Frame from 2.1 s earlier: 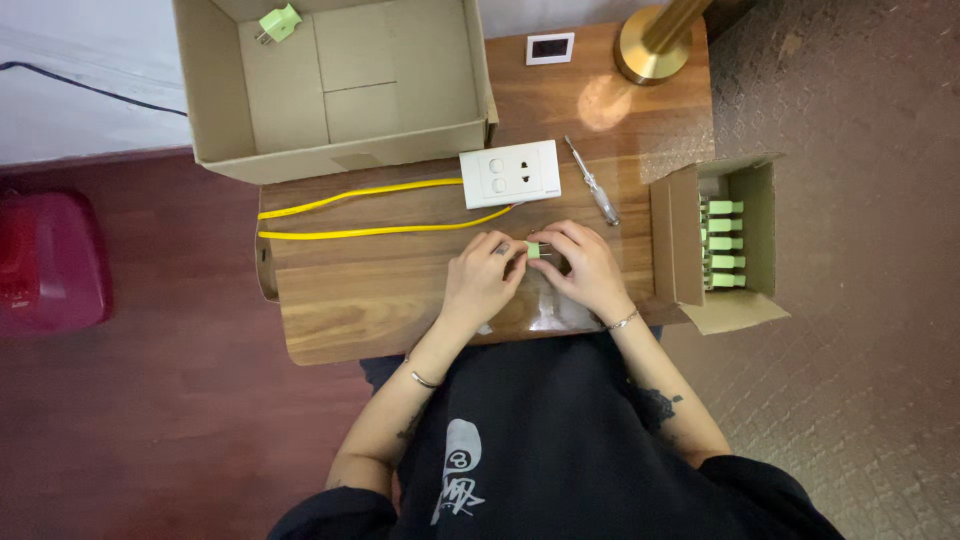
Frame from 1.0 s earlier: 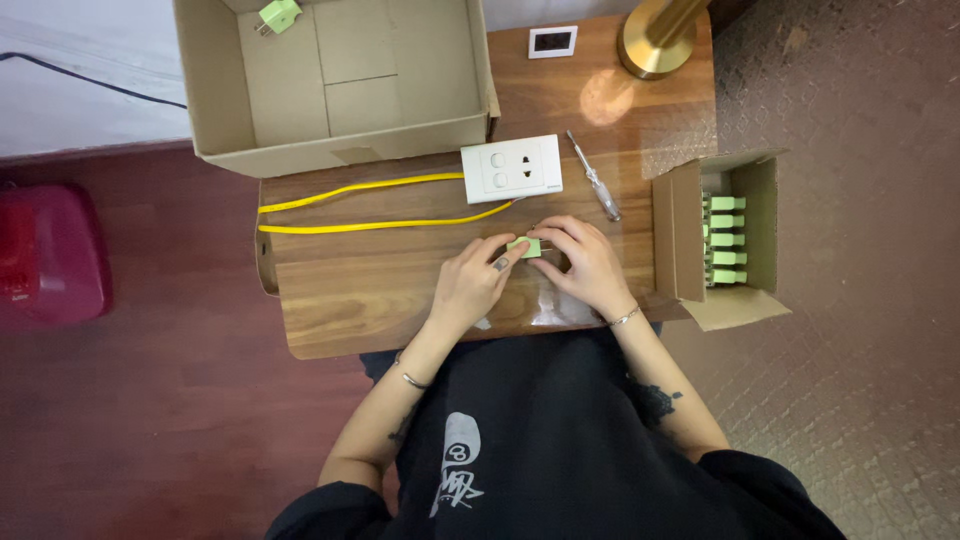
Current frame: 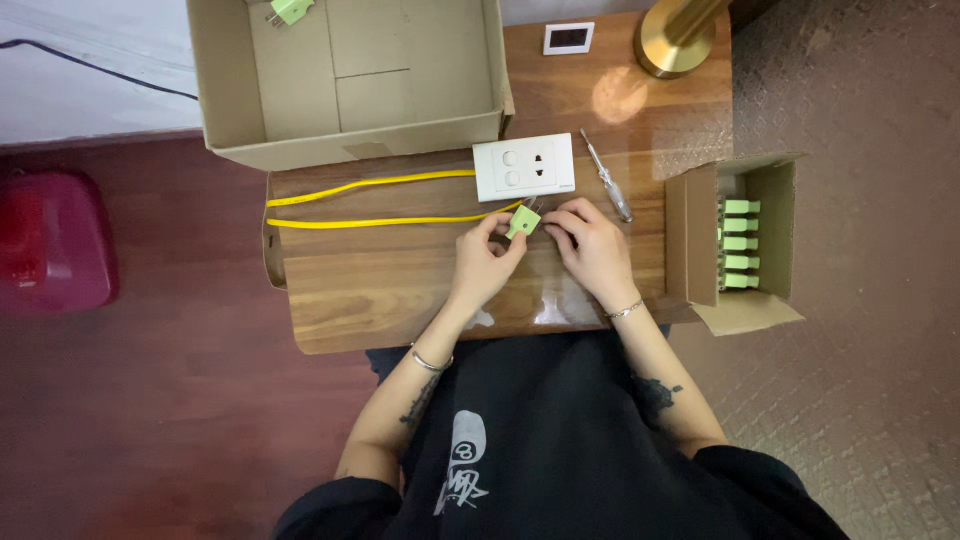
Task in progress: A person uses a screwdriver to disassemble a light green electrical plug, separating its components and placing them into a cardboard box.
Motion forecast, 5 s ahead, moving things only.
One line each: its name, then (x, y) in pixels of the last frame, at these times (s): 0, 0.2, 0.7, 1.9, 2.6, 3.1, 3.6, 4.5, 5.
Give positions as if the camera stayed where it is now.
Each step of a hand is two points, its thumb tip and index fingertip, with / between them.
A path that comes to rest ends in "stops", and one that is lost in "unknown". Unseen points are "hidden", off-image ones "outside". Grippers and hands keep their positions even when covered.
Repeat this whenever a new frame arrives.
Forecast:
clear-handled tester screwdriver: (606, 179) (606, 179) (606, 179) (604, 179) (574, 244) (566, 249) (563, 248) stops
right hand: (550, 227)/(544, 222) (549, 228)/(546, 225) (543, 232)/(543, 232) (609, 201)/(624, 197) (589, 266)/(587, 253) (578, 260)/(579, 255) (574, 266)/(577, 252) (573, 254)/(578, 231) (572, 255)/(573, 235)

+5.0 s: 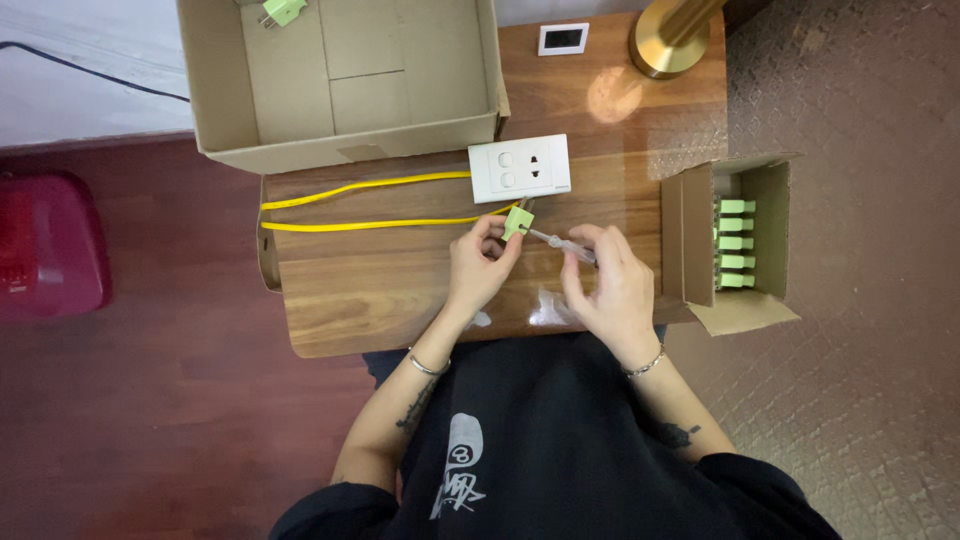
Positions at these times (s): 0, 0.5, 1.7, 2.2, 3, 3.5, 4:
right hand: (570, 257)/(570, 236) (568, 258)/(571, 237) (567, 252)/(573, 252) (570, 262)/(572, 250) (566, 262)/(569, 254) (559, 269)/(560, 259) (558, 258)/(571, 256)

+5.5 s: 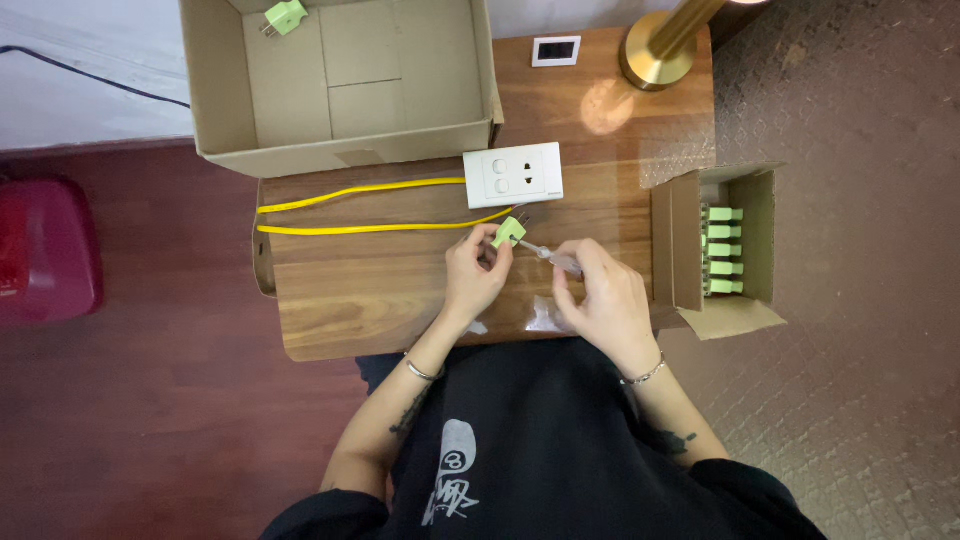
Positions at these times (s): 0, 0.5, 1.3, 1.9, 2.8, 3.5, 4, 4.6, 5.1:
clear-handled tester screwdriver: (546, 253) (547, 252) (548, 252) (547, 253) (545, 250) (549, 249) (544, 252) (546, 253) (577, 243)
right hand: (555, 273)/(557, 259) (549, 266)/(564, 257) (563, 271)/(563, 262) (560, 272)/(560, 262) (555, 267)/(559, 261) (555, 269)/(561, 256) (547, 262)/(560, 261) (549, 260)/(568, 263) (587, 243)/(591, 241)

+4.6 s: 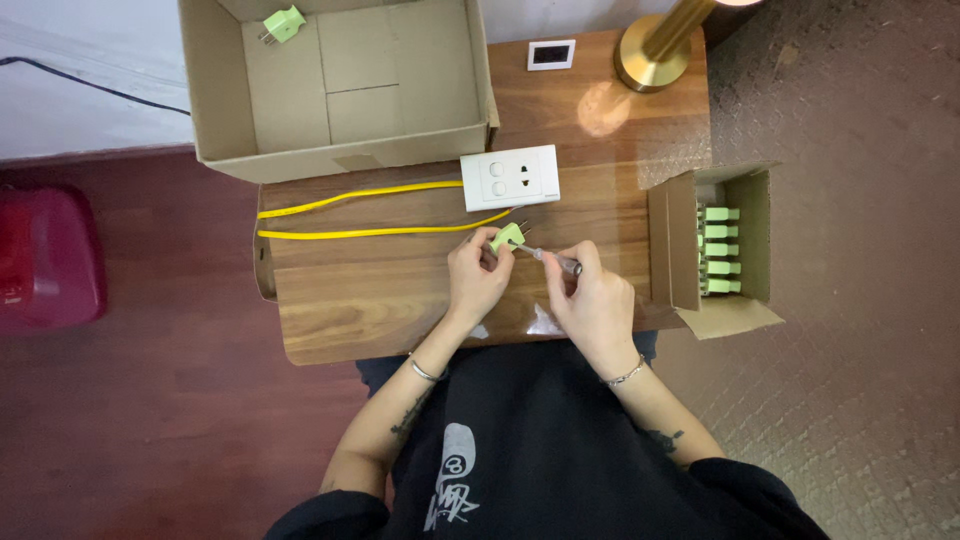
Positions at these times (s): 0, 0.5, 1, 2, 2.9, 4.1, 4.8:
light green plug: (509, 239) (507, 236) (505, 233) (659, 214) hidden hidden (716, 196)
light green plug: (283, 24) (283, 24) (283, 24) (283, 24) (283, 24) (283, 24) (342, 15)
clear-handled tester screwdriver: (542, 255) (572, 244) (597, 200) (579, 192) stops
left hand: (503, 248)/(504, 240) (503, 246)/(504, 236) (503, 248)/(501, 234) (660, 235)/(660, 208) (742, 199)/(755, 208) (722, 204)/(740, 202) unknown
right hand: (547, 262)/(565, 265) (583, 245)/(588, 243) (591, 215)/(606, 221) (604, 216)/(614, 202) (596, 208)/(599, 203) (596, 207)/(597, 208) (588, 208)/(588, 201)

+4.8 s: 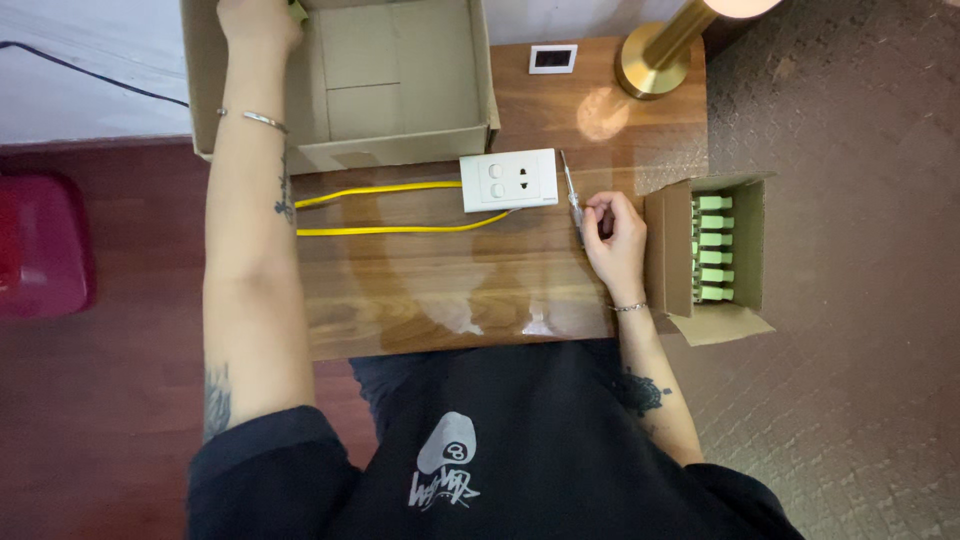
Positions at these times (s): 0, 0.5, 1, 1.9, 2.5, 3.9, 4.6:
light green plug: (352, 13) (379, 11) (501, 227) (526, 241) stops
clear-handled tester screwdriver: (573, 198) (573, 198) (576, 201) (594, 211) (551, 222) (530, 236) (535, 233)
right hand: (589, 212)/(589, 206) (596, 212)/(596, 205) (590, 213)/(592, 208) (594, 218)/(609, 220) (540, 220)/(557, 219) (522, 241)/(517, 239) (523, 242)/(532, 228)

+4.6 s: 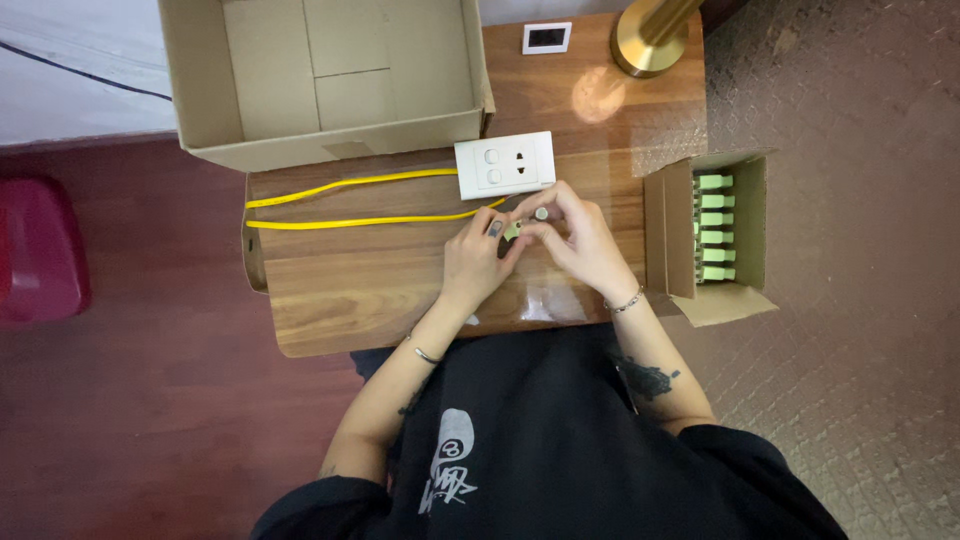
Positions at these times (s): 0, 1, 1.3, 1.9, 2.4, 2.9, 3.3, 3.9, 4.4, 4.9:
right hand: (520, 227)/(529, 213) (542, 213)/(518, 220) (516, 237)/(522, 203) (518, 234)/(519, 204) (535, 217)/(510, 203) (516, 224)/(519, 210) (524, 230)/(516, 191) (533, 217)/(514, 203) (513, 229)/(521, 210) (531, 217)/(522, 184)

